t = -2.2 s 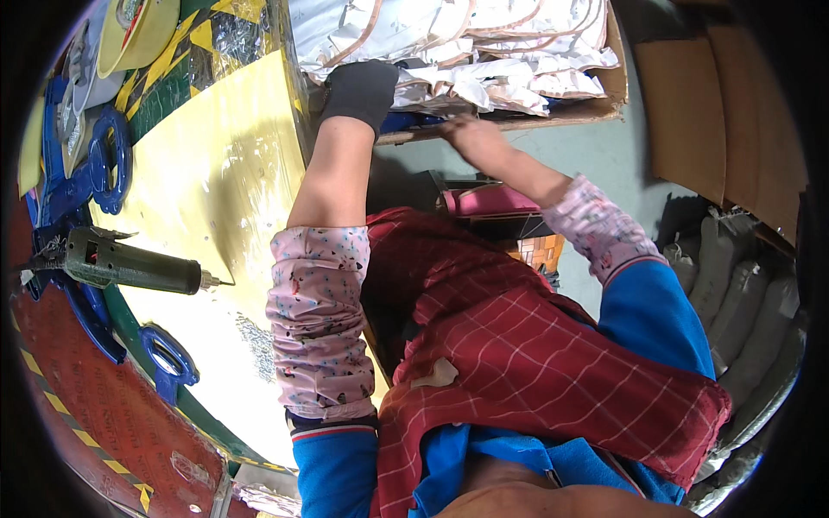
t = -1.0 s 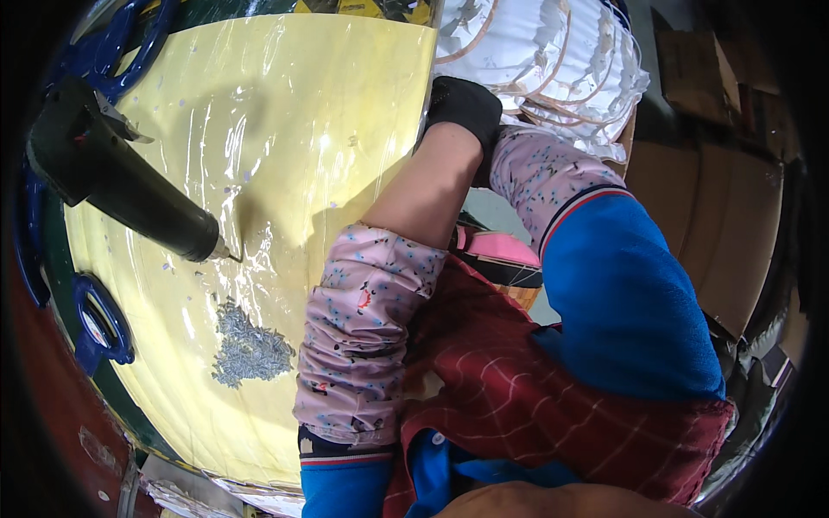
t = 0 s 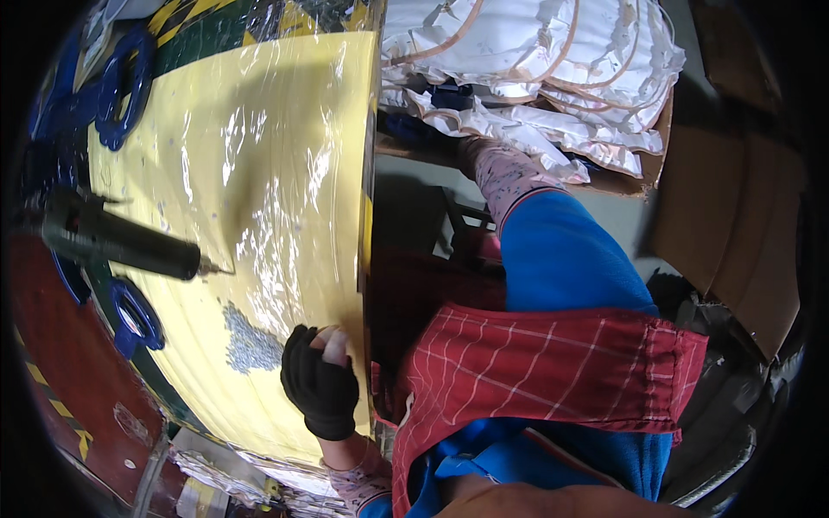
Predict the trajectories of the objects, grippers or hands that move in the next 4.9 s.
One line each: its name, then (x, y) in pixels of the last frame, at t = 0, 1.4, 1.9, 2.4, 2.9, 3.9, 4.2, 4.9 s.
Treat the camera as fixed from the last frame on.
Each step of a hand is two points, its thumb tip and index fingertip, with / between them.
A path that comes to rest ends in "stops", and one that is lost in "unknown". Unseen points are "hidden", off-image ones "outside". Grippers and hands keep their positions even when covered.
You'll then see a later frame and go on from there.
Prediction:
blue plastic ring-headed arm: hidden (243, 471) (278, 391) (308, 329) (304, 327) (343, 391) (354, 422) (335, 376)
white floral fabric canopy: hidden outside (311, 494) (287, 484) (278, 453) (251, 420) (249, 425) (256, 425)
left hand: (340, 341)/(342, 329) (290, 515)/(280, 513) (328, 453)/(321, 454) (303, 461)/(290, 466) (358, 419)/(334, 418) (279, 379)/(269, 383) (287, 420)/(295, 424) (254, 351)/(252, 348)
right hand: (408, 131)/(411, 117) (264, 434)/(214, 457) (325, 391)/(291, 357) (313, 332)/(324, 313) (305, 340)/(316, 320) (296, 361)/(276, 354) (304, 401)/(286, 386) (256, 340)/(249, 331)

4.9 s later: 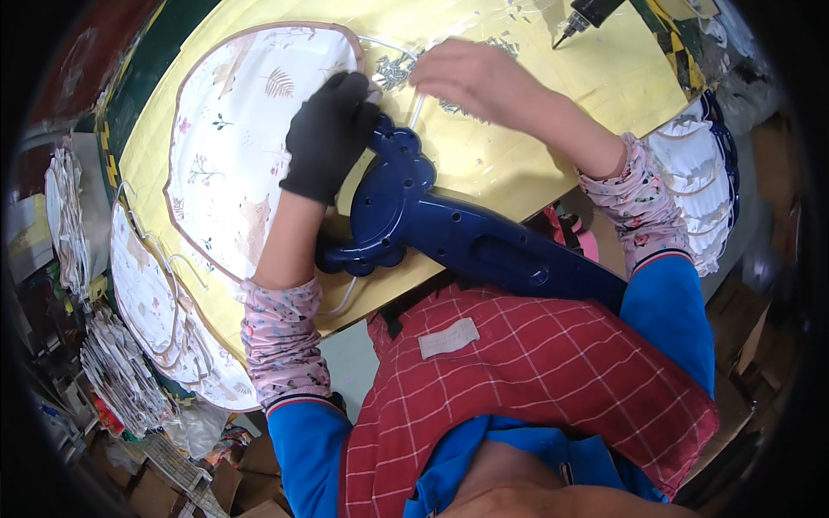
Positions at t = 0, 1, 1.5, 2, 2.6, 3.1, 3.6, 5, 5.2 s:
blue plastic ring-headed arm: (414, 216) (419, 214) (416, 208) (421, 207) (421, 207) (427, 200) (428, 207) (438, 186) (380, 208)
dark green electric screwdriver: (596, 8) (596, 8) (596, 8) (596, 8) (596, 8) (596, 8) outside (387, 54) (305, 253)
left hand: (376, 99)/(367, 96) (322, 157)/(309, 140) (339, 288)/(332, 284) (360, 279)/(348, 280) (360, 278)/(360, 263) (475, 238)/(498, 217) (485, 244)/(503, 224) (490, 237)/(507, 218) (484, 203)/(484, 182)
right hand: (424, 92)/(423, 78) (423, 130)/(416, 120) (429, 124)/(414, 120) (462, 115)/(468, 106) (474, 139)/(473, 128) (426, 130)/(420, 121) outside (400, 122)/(355, 49) (352, 291)/(298, 224)

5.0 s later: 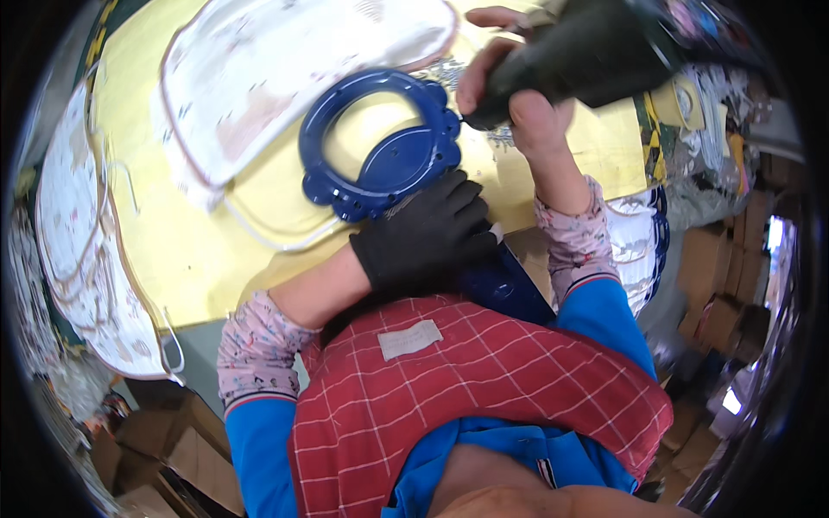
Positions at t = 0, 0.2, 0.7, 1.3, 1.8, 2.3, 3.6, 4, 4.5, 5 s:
blue plastic ring-headed arm: (427, 184) (366, 186) (352, 166) (436, 186) (426, 140) (438, 125) hidden hidden hidden hidden
white floral fabric canopy: (291, 65) (291, 65) (291, 65) (299, 39) outside outside hidden hidden hidden hidden
dark green electric screwdriver: (583, 62) (477, 161) (380, 192) (636, 48) (648, 76) stops
left hand: (467, 243)/(489, 229) (482, 208)/(487, 190) (478, 205)/(482, 175) (212, 182)/(189, 160) (170, 117)/(136, 70) (173, 116)/(170, 94) (317, 159)/(330, 123) (323, 211)/(329, 192) (335, 168)/(343, 150) (231, 254)/(220, 238)
right hand: (523, 104)/(477, 31) (443, 229)/(364, 147) (374, 307)/(293, 162) (629, 29)/(617, 25) (545, 23)/outside (499, 206)/(502, 167) unknown

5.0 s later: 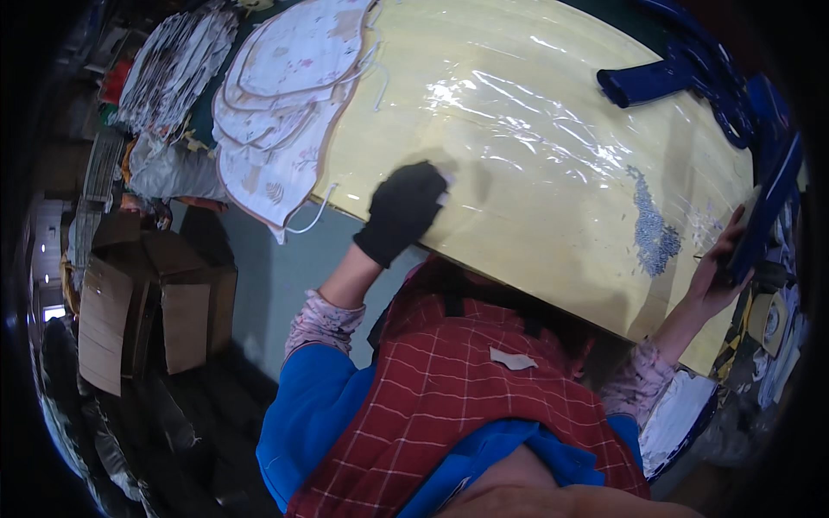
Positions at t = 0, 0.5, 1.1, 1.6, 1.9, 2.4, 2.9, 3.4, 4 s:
blue plastic ring-headed arm: (775, 194) (718, 224) (631, 252) (627, 263) (617, 264) (557, 257) (552, 286) (552, 289) (573, 268)
white floral fabric canopy: (304, 45) (304, 42) (483, 132) (503, 142) (502, 122) (528, 115) (555, 132) (550, 132) (544, 126)
left hand: (441, 197)/(444, 181) (362, 78)/(363, 73) (531, 265)/(554, 245) (534, 282)/(551, 265) (492, 271)/(504, 234) (562, 195)/(573, 169) (569, 215)/(547, 202) (574, 213)/(545, 206) (604, 197)/(593, 190)
right hand: (752, 269)/(746, 215) (731, 259)/(705, 190) (631, 264)/(617, 261) (626, 264)/(614, 261) (606, 269)/(603, 256) (586, 240)/(601, 220) (577, 245)/(602, 244) (573, 240)/(596, 244) (630, 234)/(633, 230)

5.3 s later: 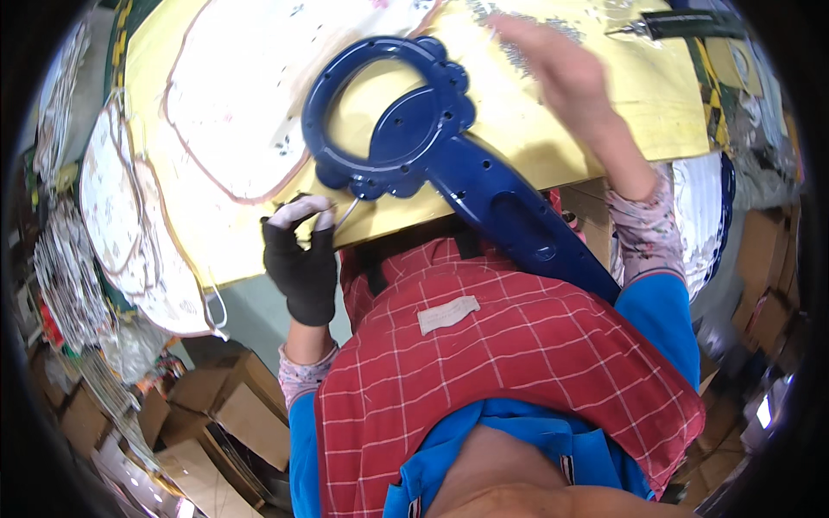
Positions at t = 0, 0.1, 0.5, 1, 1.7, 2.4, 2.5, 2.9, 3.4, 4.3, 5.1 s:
dark green electric screwdriver: (690, 25) (690, 25) (690, 25) (688, 6) outside (298, 187) (285, 209) (392, 151) outside (683, 29) (683, 29)
blue plastic ring-headed arm: (447, 155) (447, 155) (447, 155) (456, 142) (460, 146) (403, 137) (401, 138) (392, 137) (450, 146) (423, 112) (743, 279)
white floral fabric canopy: (253, 84) (253, 84) (253, 84) (253, 84) (253, 84) (253, 84) (253, 84) (253, 84) (253, 84) outside (691, 282)
left hand: (326, 209)/(312, 207) (347, 211)/(337, 205) (351, 209)/(357, 189) (498, 198)/(534, 183) (498, 205)/(532, 190) (524, 171)/(528, 152) (514, 174)/(518, 157) (515, 164)/(517, 152) (422, 204)/(394, 162) (199, 168)/(172, 151) (604, 141)/(656, 145)
right hand: (528, 50)/(500, 26) (583, 29)/outside (688, 29)/(709, 29) outside (564, 44)/outside (393, 242)/(312, 90) (389, 243)/(301, 87) (373, 237)/(301, 141) outside outside (651, 258)/(648, 255)

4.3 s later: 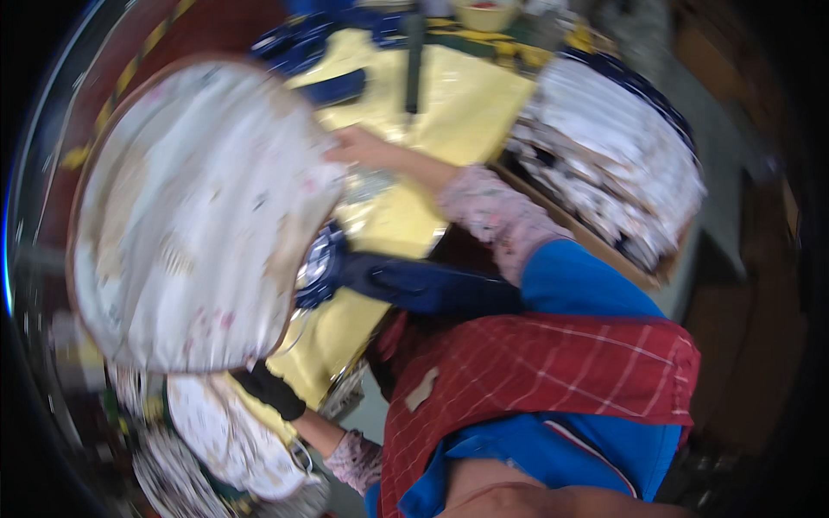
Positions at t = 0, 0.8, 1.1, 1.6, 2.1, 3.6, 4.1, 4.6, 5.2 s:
blue plastic ring-headed arm: (347, 269) (662, 98) (676, 96) (637, 65) (637, 65) hidden hidden hidden hidden
white floral fabric canopy: (201, 214) (633, 168) (666, 147) (627, 140) stops
blue plastic ring-headed arm: (317, 92) (317, 92) (317, 92) (288, 135) (283, 114) (479, 164) (477, 173) (482, 170) (489, 167)
white floral fabric canopy: hidden hidden hidden (194, 347) (194, 347) (189, 414) stops
left hand: (245, 364)/(226, 361) (417, 194)/(438, 157) (319, 190)/(328, 162) (266, 163)/(262, 134) (309, 115)/(303, 92) (230, 405)/(223, 406) (212, 404)/(204, 397) (224, 422)/(223, 412) (224, 419)/(214, 408)
right hand: (321, 162)/(317, 156) (621, 194)/(621, 194) (655, 182)/(654, 185) (674, 224)/(672, 227) (531, 98)/(521, 101) (422, 191)/(415, 196) (413, 200)/(407, 207) (424, 200)/(415, 201) (419, 198)/(413, 201)

